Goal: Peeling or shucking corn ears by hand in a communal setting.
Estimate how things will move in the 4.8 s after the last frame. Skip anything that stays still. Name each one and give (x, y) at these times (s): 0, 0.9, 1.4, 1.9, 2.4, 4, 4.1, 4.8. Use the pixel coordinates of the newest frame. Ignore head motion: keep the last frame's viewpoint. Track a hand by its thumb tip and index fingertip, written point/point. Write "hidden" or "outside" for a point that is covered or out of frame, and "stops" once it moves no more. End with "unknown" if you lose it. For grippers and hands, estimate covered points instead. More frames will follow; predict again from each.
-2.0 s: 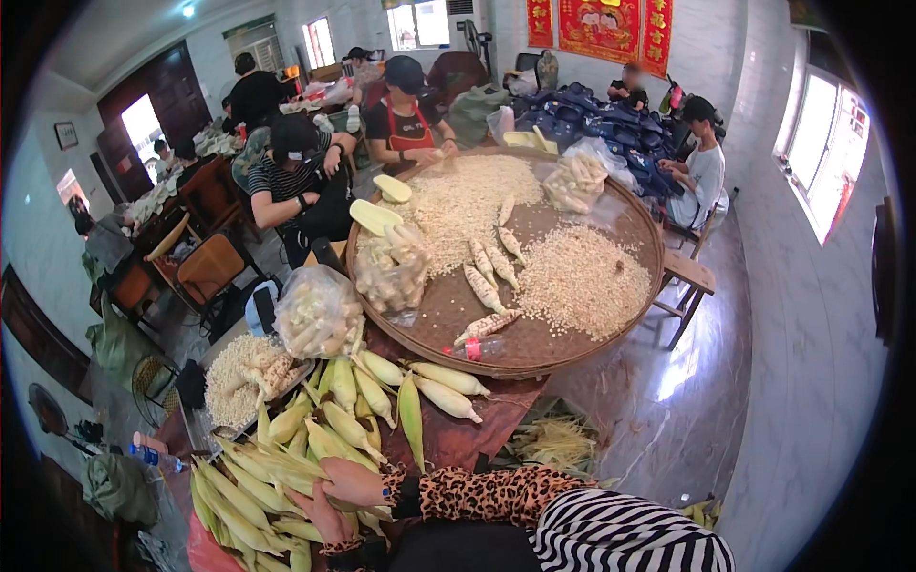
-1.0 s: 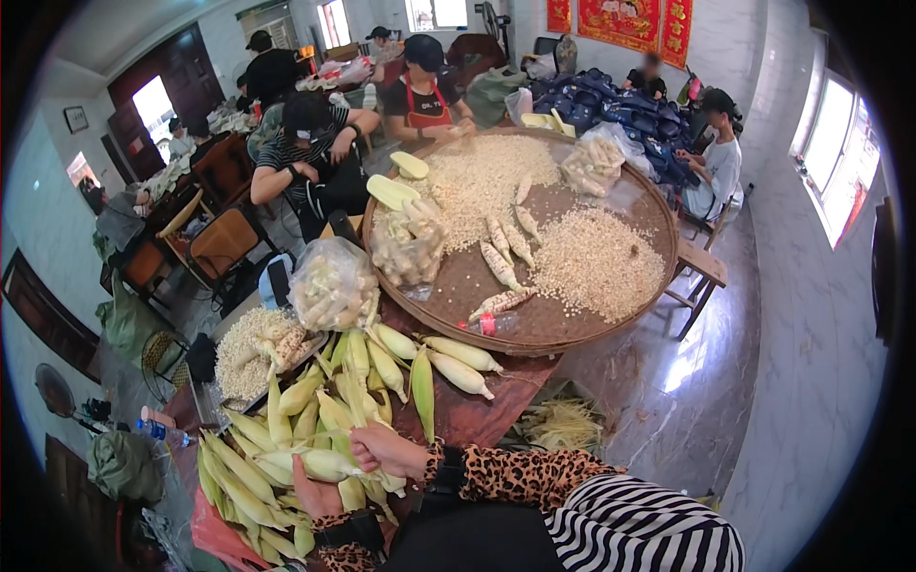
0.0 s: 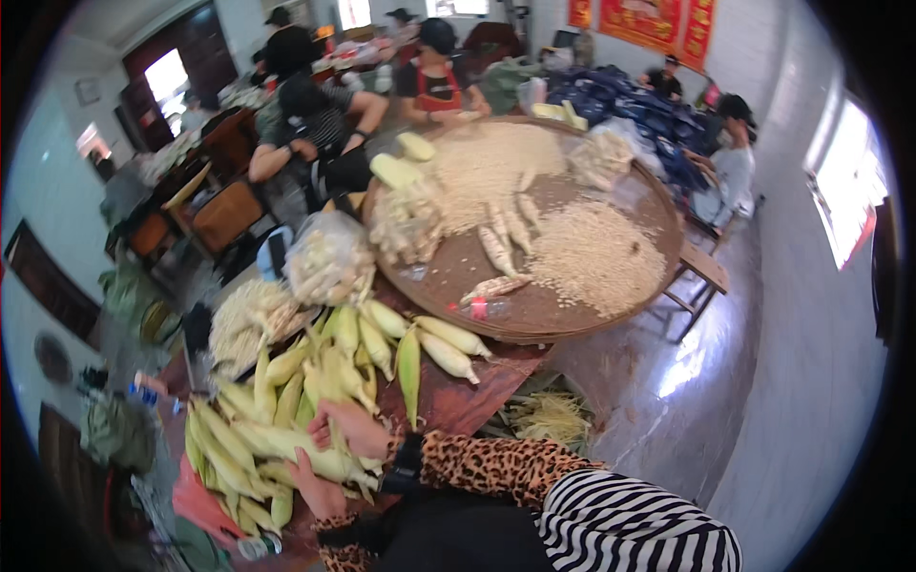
pale ear of corn: (312, 455) (332, 442) (281, 453) (291, 455) (288, 441) (297, 437) (297, 437) (304, 457)
bunch of corn husk strips: (332, 400) (327, 389) (342, 424) (286, 388) (271, 398) (281, 393) (282, 393) (310, 393)
left hand: (299, 450)/(295, 436) (320, 441)/(318, 423) (252, 449)/(269, 434) (287, 457)/(284, 437) (316, 458)/(286, 439) (322, 451)/(286, 432) (322, 452)/(287, 432) (288, 442)/(293, 433)
right hand: (321, 403)/(319, 416) (325, 415)/(328, 411) (333, 424)/(346, 436) (282, 418)/(289, 418) (282, 423)/(292, 418) (296, 418)/(305, 409) (296, 419)/(305, 410) (310, 415)/(311, 417)

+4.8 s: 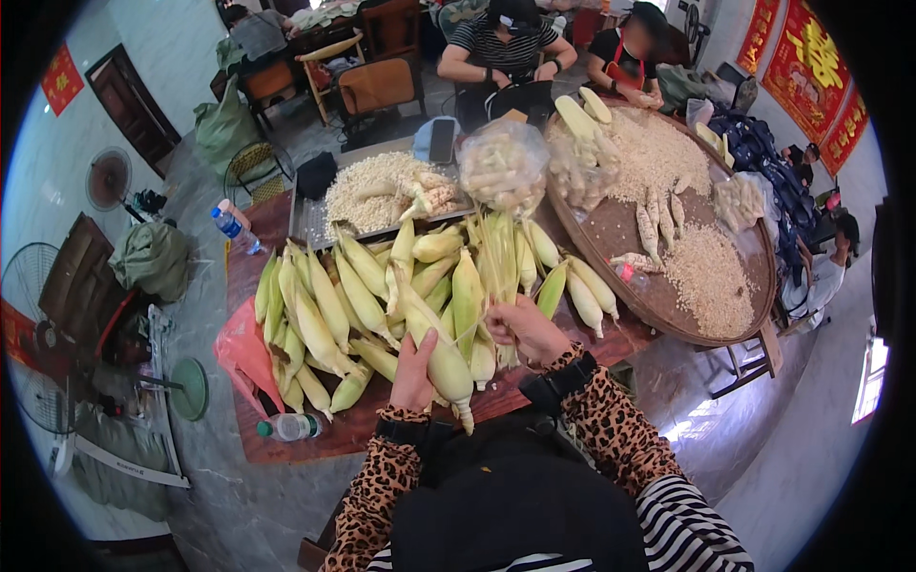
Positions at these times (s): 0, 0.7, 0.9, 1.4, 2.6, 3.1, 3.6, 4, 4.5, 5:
pale ear of corn: (438, 352) (406, 350) (387, 349) (420, 352) (374, 355) (411, 355) (447, 364) (482, 391) (502, 393) (487, 369)
bunch of corn husk strips: (501, 286) (496, 310) (543, 283) (416, 305) (456, 325) (425, 306) (457, 332) (472, 353) (558, 322) (598, 300)
left hand: (433, 332)/(431, 323) (382, 331)/(396, 325) (363, 332)/(369, 325) (416, 333)/(402, 313) (352, 337)/(359, 327) (410, 361)/(402, 341) (462, 369)/(434, 351) (493, 386)/(458, 368) (491, 385)/(467, 370) (462, 359)/(462, 343)
right hand: (489, 309)/(489, 311) (489, 299)/(500, 322) (519, 288)/(530, 309) (433, 337)/(437, 326) (444, 332)/(460, 341) (424, 359)/(431, 352) (469, 373)/(469, 356) (499, 390)/(493, 379) (545, 342)/(533, 343) (586, 327)/(581, 338)

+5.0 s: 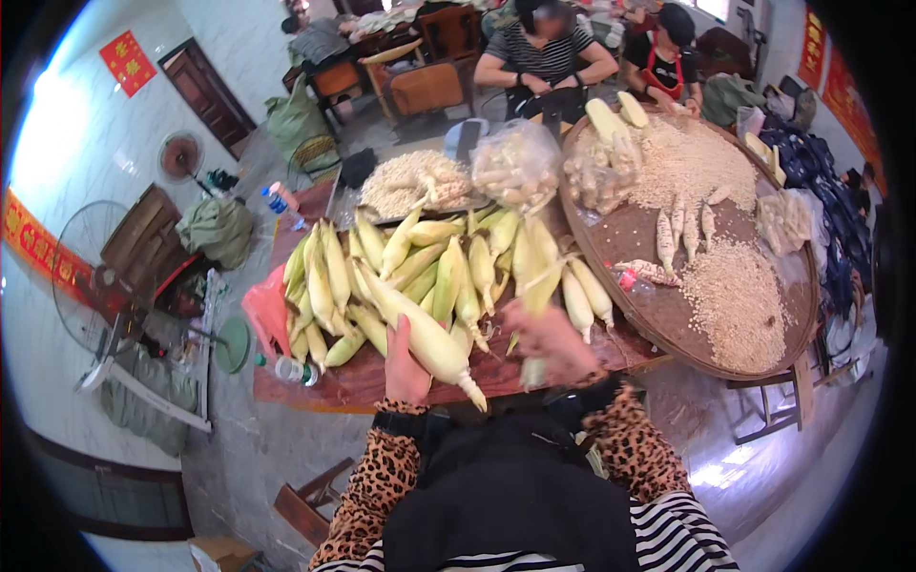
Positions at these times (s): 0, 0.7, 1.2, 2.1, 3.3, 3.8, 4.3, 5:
pale ear of corn: (425, 337) (405, 350) (403, 356) (408, 344) (408, 349) (407, 358) (411, 340) (367, 349)
bunch of corn husk strips: (535, 286) (404, 309) (397, 309) (485, 303) (411, 313) (414, 316) (427, 302) (494, 318)
left hand: (397, 321)/(408, 311) (403, 328)/(378, 312) (404, 316)/(390, 298) (379, 324)/(388, 317) (411, 342)/(395, 324) (407, 340)/(388, 330) (425, 339)/(408, 322) (358, 333)/(353, 323)
right hand: (516, 310)/(514, 323) (419, 348)/(425, 339) (406, 349)/(406, 337) (456, 320)/(453, 324) (425, 353)/(426, 343) (425, 351)/(431, 339) (432, 339)/(432, 327) (482, 312)/(489, 323)

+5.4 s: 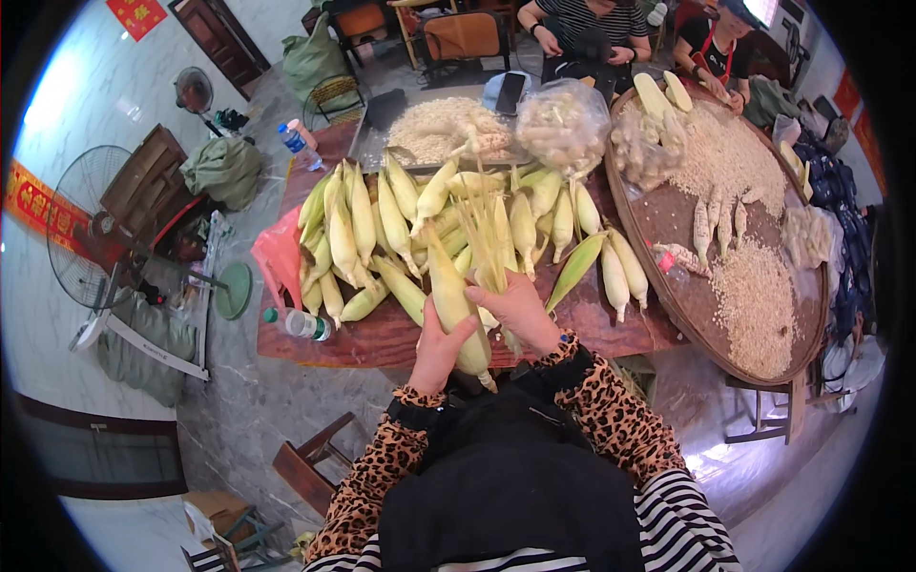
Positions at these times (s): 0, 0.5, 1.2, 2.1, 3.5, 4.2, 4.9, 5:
pale ear of corn: (458, 315) (457, 314) (426, 308) (445, 322) (438, 334) (526, 366) (587, 445) (580, 443)
bunch of corn husk strips: (490, 260) (478, 261) (532, 276) (526, 290) (609, 398) stops
left hand: (471, 318)/(450, 288) (472, 317)/(452, 290) (418, 288)/(401, 270) (434, 302)/(430, 290) (434, 315)/(429, 303) (538, 367)/(526, 349) (587, 467)/(577, 438) (582, 463)/(571, 439)
right hand: (470, 290)/(470, 277) (476, 292)/(475, 277) (523, 272)/(531, 287) (522, 283)/(534, 299) (591, 440)/(587, 442) (617, 491)/(612, 490) (644, 495)/(638, 492) (646, 492)/(640, 492)

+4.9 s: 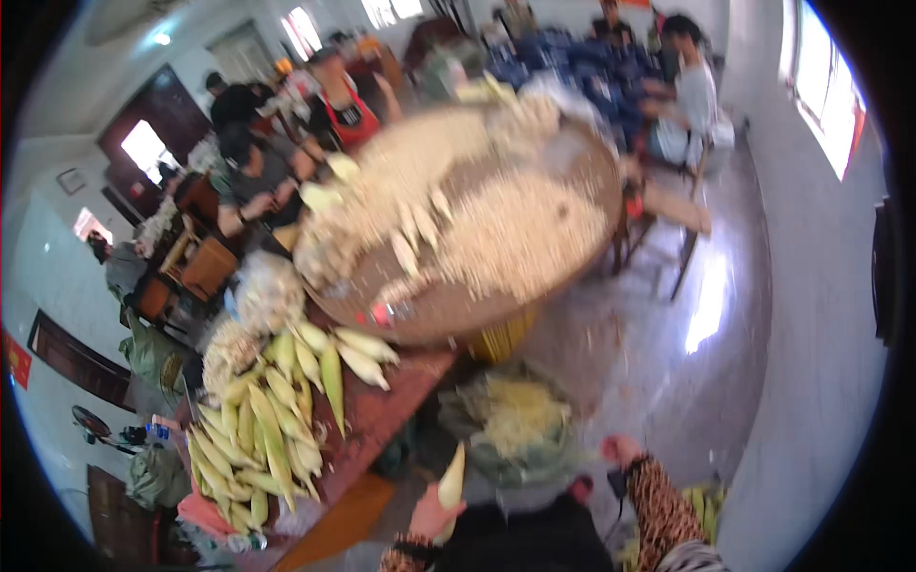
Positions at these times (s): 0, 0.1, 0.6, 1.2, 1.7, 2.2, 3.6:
pale ear of corn: (451, 489) (448, 491) (451, 476) (435, 446) (441, 446) (439, 476) (429, 458)
green woven sack: (512, 426) (512, 426) (512, 426) (500, 415) (508, 397) (508, 421) (487, 386)
left hand: (467, 504)/(441, 490) (465, 503)/(440, 494) (462, 475)/(446, 471) (434, 432)/(435, 433) (443, 438)/(433, 434) (444, 472)/(433, 465) (442, 460)/(430, 450)
right hand: (611, 437)/(603, 441) (608, 434)/(603, 439) (591, 447)/(588, 450) (546, 429)/(549, 435) (548, 428)/(550, 426) (553, 471)/(557, 470) (552, 341)/(550, 343)

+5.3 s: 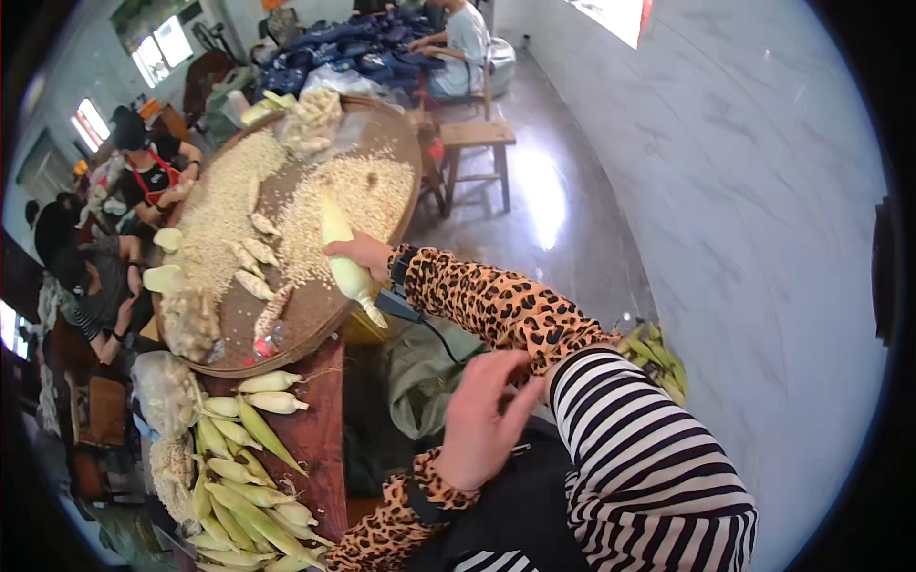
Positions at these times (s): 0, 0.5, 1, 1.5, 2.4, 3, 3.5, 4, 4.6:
pale ear of corn: (346, 260) (369, 221) (366, 125) (328, 128) (200, 155) (293, 94) outside (113, 146) (114, 237)
left hand: (528, 385)/(523, 369) (634, 380)/(631, 377) (693, 402)/(697, 380) (667, 439)/(676, 423) unknown
right hand: (324, 255)/(326, 255) (351, 220)/(359, 215) (280, 125)/(288, 128) (164, 62)/(155, 67) (169, 181)/(207, 151) (266, 94)/(292, 98) outside (89, 111)/(94, 128) (78, 243)/(98, 233)

